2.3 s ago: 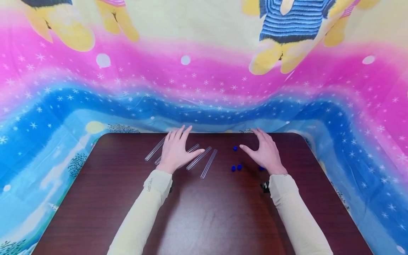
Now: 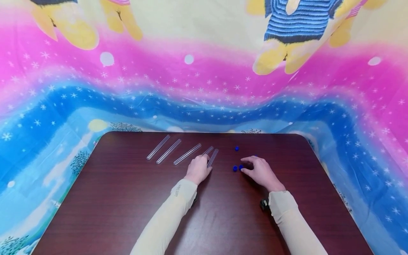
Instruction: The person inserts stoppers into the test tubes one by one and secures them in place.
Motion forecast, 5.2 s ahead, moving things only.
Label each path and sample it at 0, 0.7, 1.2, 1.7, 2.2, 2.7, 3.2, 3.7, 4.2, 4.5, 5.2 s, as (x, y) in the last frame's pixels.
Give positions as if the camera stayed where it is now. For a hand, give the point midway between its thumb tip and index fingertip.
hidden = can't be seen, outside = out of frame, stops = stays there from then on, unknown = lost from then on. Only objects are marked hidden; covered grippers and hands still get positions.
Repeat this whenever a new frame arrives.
blue stopper: (241, 168) (241, 167) (241, 167) (241, 167) (242, 166) (243, 164) (243, 162) (240, 158) (238, 154) (236, 151) (229, 150)
right hand: (243, 165) (242, 167) (242, 168) (243, 169) (243, 168) (244, 165) (244, 164) (241, 159) (239, 154) (237, 153) (232, 150)

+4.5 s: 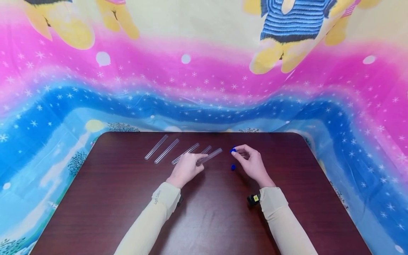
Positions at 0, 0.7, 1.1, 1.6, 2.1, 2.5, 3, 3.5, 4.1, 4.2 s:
clear test tube: (206, 159) (209, 159) (210, 159) (210, 160) (211, 159) (212, 159) (214, 159) stops
blue stopper: (233, 150) (227, 149) (225, 150) (225, 151) (226, 149) (226, 148) (228, 146) stops
left hand: (207, 160) (208, 162) (208, 162) (208, 163) (211, 162) (213, 163) (215, 162) (216, 160) stops
right hand: (235, 152) (230, 149) (228, 151) (228, 151) (229, 148) (229, 146) (229, 147) (229, 145) stops

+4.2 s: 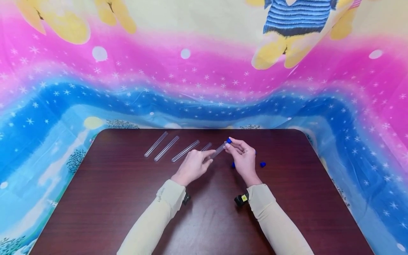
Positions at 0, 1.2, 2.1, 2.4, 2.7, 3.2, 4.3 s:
clear test tube: (215, 154) (215, 148) (210, 149) (204, 144) (198, 142) (183, 139) (141, 138)
blue stopper: (229, 141) (230, 139) (225, 140) (218, 135) (212, 132) (195, 126) (149, 123)
left hand: (217, 156) (216, 151) (212, 150) (206, 146) (201, 143) (186, 139) (143, 138)
right hand: (230, 141) (230, 140) (226, 142) (229, 141) (232, 141) (236, 142) (239, 149)

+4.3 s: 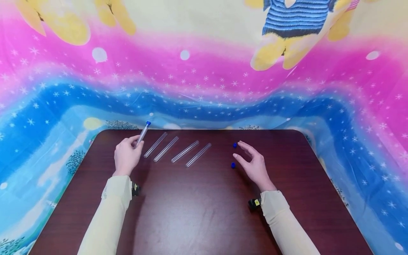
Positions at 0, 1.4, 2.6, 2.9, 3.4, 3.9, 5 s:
clear test tube: (140, 138) (124, 151) (121, 155) stops
blue stopper: (149, 123) (129, 137) (125, 142) stops
left hand: (142, 138) (125, 150) (123, 153) (123, 154) (124, 153) (125, 148) (151, 140)
right hand: (238, 149) (238, 158) unknown

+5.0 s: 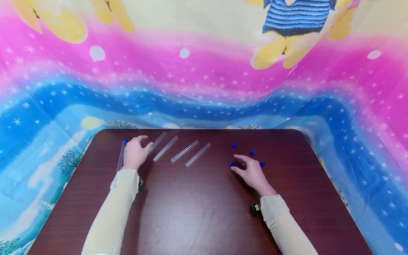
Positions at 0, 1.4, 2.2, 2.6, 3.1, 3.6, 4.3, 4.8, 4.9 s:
clear test tube: (156, 143) (154, 146) (154, 144) (155, 141) (160, 137) (166, 137) (182, 143) (191, 145) (193, 146)
blue stopper: (233, 165) (233, 164) (233, 165) (233, 164) (234, 162) (237, 161) (235, 154) (233, 149) (232, 148)
left hand: (150, 139) (152, 147) (152, 147) (154, 144) (160, 140) (168, 138) (182, 145) (191, 150) (193, 150)
right hand: (235, 162) (234, 164) (233, 166) (234, 165) (235, 164) (237, 162) (236, 155) (234, 149) (233, 147)

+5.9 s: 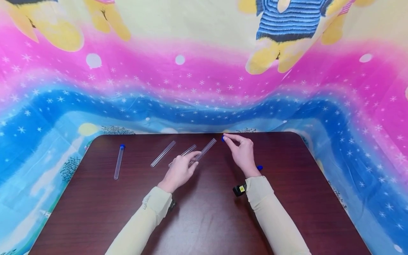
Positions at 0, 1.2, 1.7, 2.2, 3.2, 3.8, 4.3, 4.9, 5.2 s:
clear test tube: (201, 154) (207, 148) (206, 147) (207, 146) (205, 146) (198, 146) (191, 145) (181, 145) (175, 146)
blue stopper: (224, 137) (221, 134) (220, 133) (221, 134) (219, 136) (209, 131) (202, 131) (190, 129) (182, 129)
left hand: (201, 158) (206, 152) (205, 151) (206, 150) (204, 151) (199, 150) (193, 150) (183, 150) (177, 150)
right hand: (226, 136) (221, 135) (221, 134) (222, 135) (219, 138) (222, 138) (224, 141) (230, 141) (234, 142)

